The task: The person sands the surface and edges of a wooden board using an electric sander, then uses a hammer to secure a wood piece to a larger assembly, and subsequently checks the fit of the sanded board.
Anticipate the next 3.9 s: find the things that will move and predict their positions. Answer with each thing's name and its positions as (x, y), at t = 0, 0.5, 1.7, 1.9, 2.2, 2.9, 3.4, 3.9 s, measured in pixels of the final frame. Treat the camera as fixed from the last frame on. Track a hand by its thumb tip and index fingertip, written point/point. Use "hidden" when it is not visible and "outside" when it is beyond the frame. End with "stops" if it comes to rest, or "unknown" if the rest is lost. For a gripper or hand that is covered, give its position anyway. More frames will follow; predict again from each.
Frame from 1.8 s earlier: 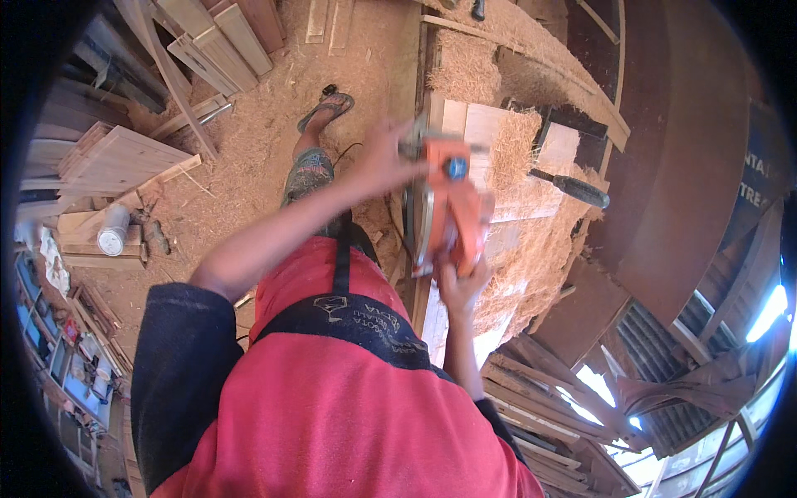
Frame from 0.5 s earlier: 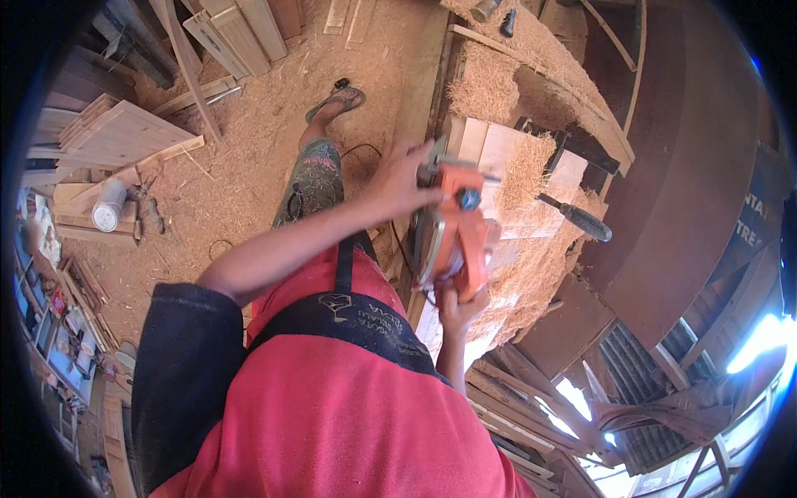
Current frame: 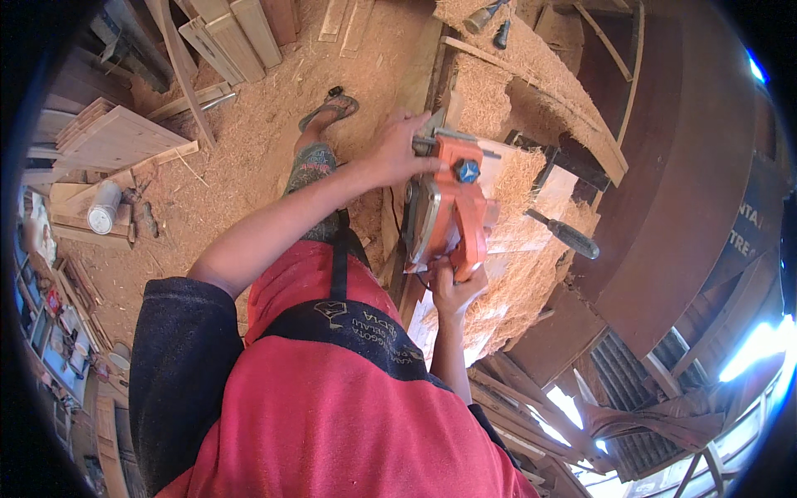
orange electric planer: (451, 205) (469, 140) (453, 376) (452, 368) stops
metal F-clamp with blue-gray handle: (540, 205) (540, 205) (540, 205) (540, 205) (540, 205) (540, 205) (573, 191) (592, 215)
left hand: (439, 167)/(428, 113) (458, 92)/(450, 56) (438, 104)/(438, 101) (431, 84)/(429, 80) (429, 74)/(424, 75) (431, 97)/(433, 97) (435, 107)/(430, 108) (510, 118)/(521, 107)
right hand: (444, 260)/(450, 251) (466, 186)/(476, 181) (455, 389)/(454, 386) (450, 374)/(445, 374) (447, 370)/(447, 370) (556, 269)/(560, 260) (568, 204)/(554, 210) (594, 213)/(581, 211)

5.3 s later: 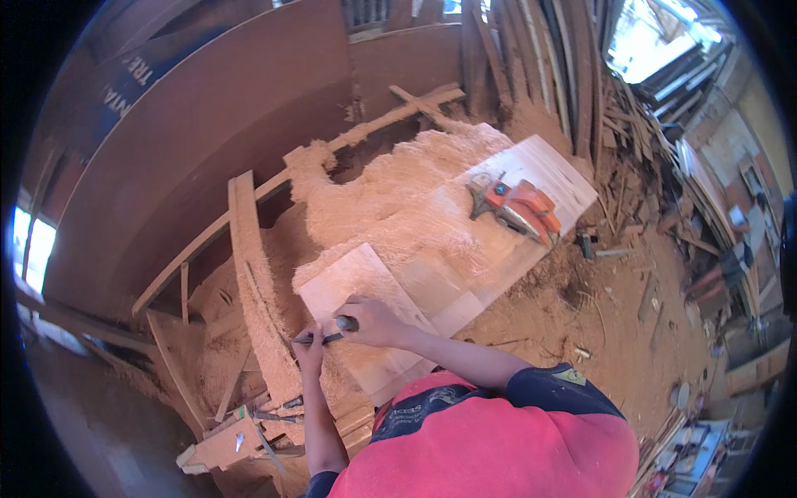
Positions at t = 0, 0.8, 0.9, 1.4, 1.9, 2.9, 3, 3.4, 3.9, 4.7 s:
metal F-clamp with blue-gray handle: (327, 337) (266, 390) (271, 387) (291, 391) stops
short pale wooden board: (370, 321) (370, 321) (376, 322) (385, 308) (382, 310) (386, 255) (385, 257) (389, 260) (356, 305) (421, 357)
left hand: (318, 327)/(321, 338) (233, 395)/(246, 404) (240, 395)/(253, 403) (272, 402)/(278, 405) (326, 334)/(333, 337) (363, 233)/(346, 216) (360, 237)/(338, 218) (359, 238)/(347, 236) (333, 324)/(327, 312) (384, 425)/(378, 420)
right hand: (348, 333)/(337, 310) (448, 340)/(448, 332) (449, 347)/(455, 342) (460, 305)/(461, 309) (455, 296)/(455, 301) (466, 300)/(451, 312) (464, 301)/(450, 313) (475, 308)/(466, 313) (504, 321)/(494, 327) (490, 336)/(485, 328)

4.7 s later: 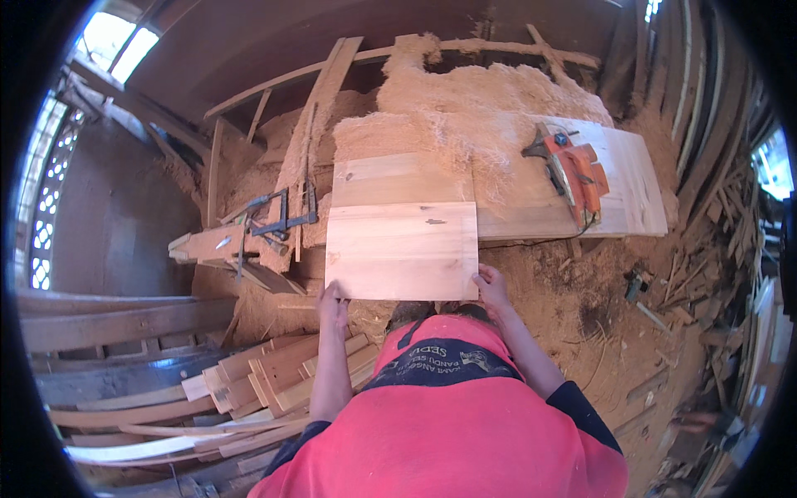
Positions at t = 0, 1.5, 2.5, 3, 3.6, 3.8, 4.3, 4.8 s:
metal F-clamp with blue-gray handle: (281, 214) (281, 214) (281, 213) (274, 208) (269, 179) (270, 181) (281, 182) (288, 176)
short pale wooden board: (402, 250) (411, 216) (417, 223) (408, 220) (402, 212) stops
left hand: (329, 283)/(330, 278) (341, 241)/(342, 243) (290, 216)/(288, 218) (270, 202)/(277, 206) (280, 196)/(278, 202) (291, 194)/(290, 195) (310, 188)/(304, 187) (314, 183)/(303, 186)
right hand: (472, 274)/(474, 264) (485, 229)/(490, 223) (486, 230)/(490, 227) (471, 219)/(480, 212) (290, 173)/(304, 157) (305, 182)/(316, 171) (316, 182)/(327, 176) (321, 180)/(334, 174)

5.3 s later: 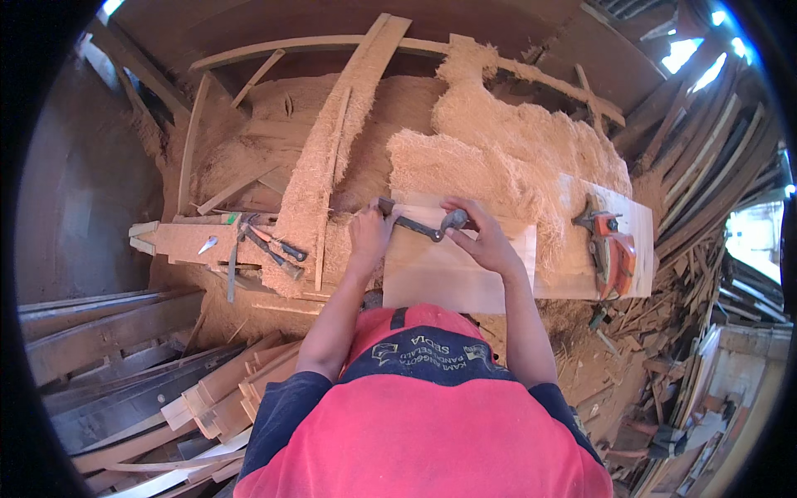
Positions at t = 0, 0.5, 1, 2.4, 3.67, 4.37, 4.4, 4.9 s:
orange electric planer: (613, 251) (613, 251) (613, 251) (613, 251) (613, 251) (613, 254) (614, 253) (599, 354)
left hand: (400, 212)/(379, 209) (400, 212)/(373, 211) (401, 217)/(378, 201) (469, 220)/(455, 222) (451, 201)/(443, 213) (494, 281)/(472, 272) (509, 289)/(492, 278) (595, 369)/(607, 350)
right hand: (445, 231)/(452, 204) (447, 236)/(456, 212) (433, 228)/(453, 209) (504, 296)/(500, 291) (572, 294)/(582, 291) (608, 262)/(605, 256) (609, 260)/(606, 255) (614, 343)/(600, 349)

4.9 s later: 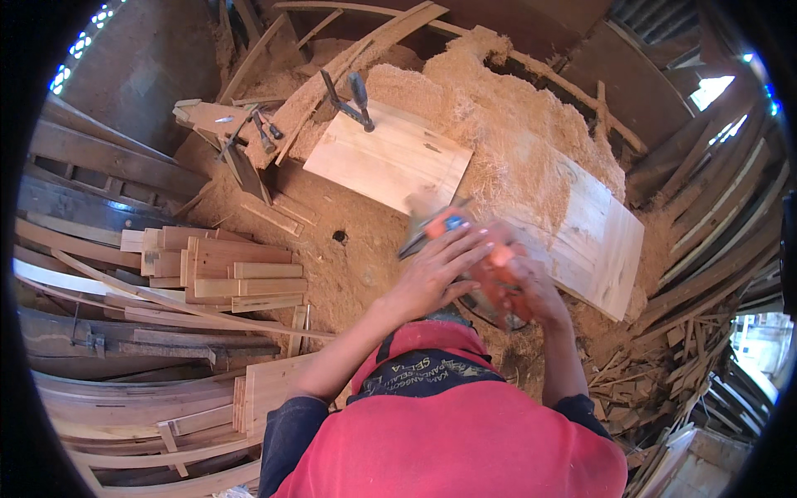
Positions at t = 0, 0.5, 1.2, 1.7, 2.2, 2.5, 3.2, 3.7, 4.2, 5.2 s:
orange electric planer: (483, 261) (397, 262) (451, 233) (441, 230) (430, 228) (406, 220) (311, 171) (408, 221) (404, 217) (385, 209)
left hand: (474, 283)/(487, 245) (386, 288)/(388, 259) (420, 237)/(389, 237) (411, 238)/(382, 236) (402, 232)/(374, 230) (378, 221)/(352, 220) (280, 178)/(273, 181) (370, 226)/(350, 223) (373, 221)/(345, 219) (353, 217)/(335, 218)
right hand: (513, 260)/(497, 273) (407, 296)/(401, 270) (477, 253)/(476, 237) (464, 247)/(473, 237) (453, 241)/(457, 226) (427, 236)/(430, 218) (311, 178)/(321, 170) (421, 235)/(421, 206) (419, 232)/(423, 213) (399, 224)/(401, 200)

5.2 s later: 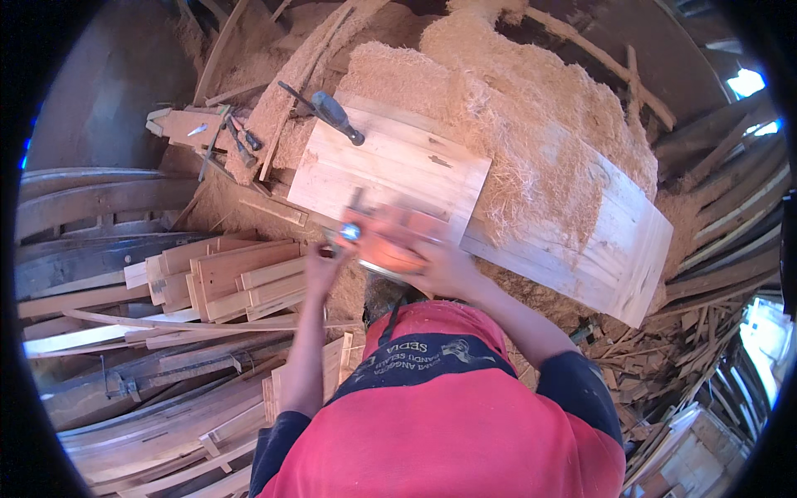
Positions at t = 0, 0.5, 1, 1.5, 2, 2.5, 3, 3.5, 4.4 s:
orange electric planer: (389, 242) (400, 248) (281, 200) (464, 274) (381, 239) (291, 203) (441, 266) (391, 247) (402, 247)
left hand: (353, 248)/(334, 245) (371, 253)/(345, 250) (256, 209)/(251, 211) (429, 278)/(394, 273) (348, 244)/(325, 242) (264, 211)/(258, 216) (401, 269)/(373, 266) (359, 251)/(334, 247) (363, 252)/(344, 247)
right hand: (405, 276)/(406, 244) (421, 283)/(423, 253) (284, 227)/(296, 210) (486, 309)/(485, 277) (395, 272)/(398, 247) (291, 229)/(304, 212) (457, 299)/(460, 270) (414, 282)/(418, 257) (416, 283)/(422, 255)

